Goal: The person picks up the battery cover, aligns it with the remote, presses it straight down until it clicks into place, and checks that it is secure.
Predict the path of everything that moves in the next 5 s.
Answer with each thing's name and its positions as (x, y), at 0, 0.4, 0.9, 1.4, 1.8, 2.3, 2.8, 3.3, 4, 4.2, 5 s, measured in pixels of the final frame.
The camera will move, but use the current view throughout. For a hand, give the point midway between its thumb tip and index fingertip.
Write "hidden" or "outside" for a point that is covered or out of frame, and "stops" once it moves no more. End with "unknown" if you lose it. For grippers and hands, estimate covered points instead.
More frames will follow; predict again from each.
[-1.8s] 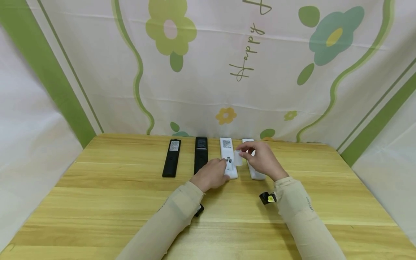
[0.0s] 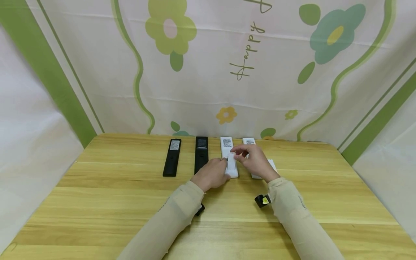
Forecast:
left hand: (228, 173) (228, 173) (228, 173) (228, 171) (229, 171) (229, 172) (229, 172) (228, 171) (228, 171) (229, 170) (254, 178)
right hand: (233, 156) (232, 157) (231, 158) (230, 160) (231, 160) (231, 161) (231, 163) (235, 166) (236, 169) (237, 166) (269, 164)

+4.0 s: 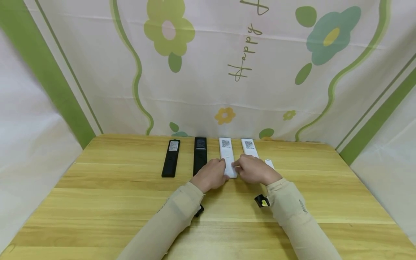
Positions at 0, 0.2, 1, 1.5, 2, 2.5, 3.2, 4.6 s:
white battery cover: (270, 165) (270, 165) (270, 165) (270, 166) (270, 167) (270, 164) (270, 165) (260, 158)
left hand: (227, 172) (227, 171) (252, 178) (258, 168) (258, 173) stops
right hand: (234, 169) (236, 167) (267, 165) (271, 165) (270, 168) (270, 167) (271, 161) (263, 154)

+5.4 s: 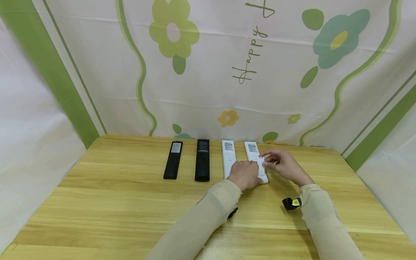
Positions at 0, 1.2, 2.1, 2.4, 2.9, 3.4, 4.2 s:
right hand: (263, 162) (261, 164) (260, 167) (260, 167) (261, 168) (261, 169) (262, 176)

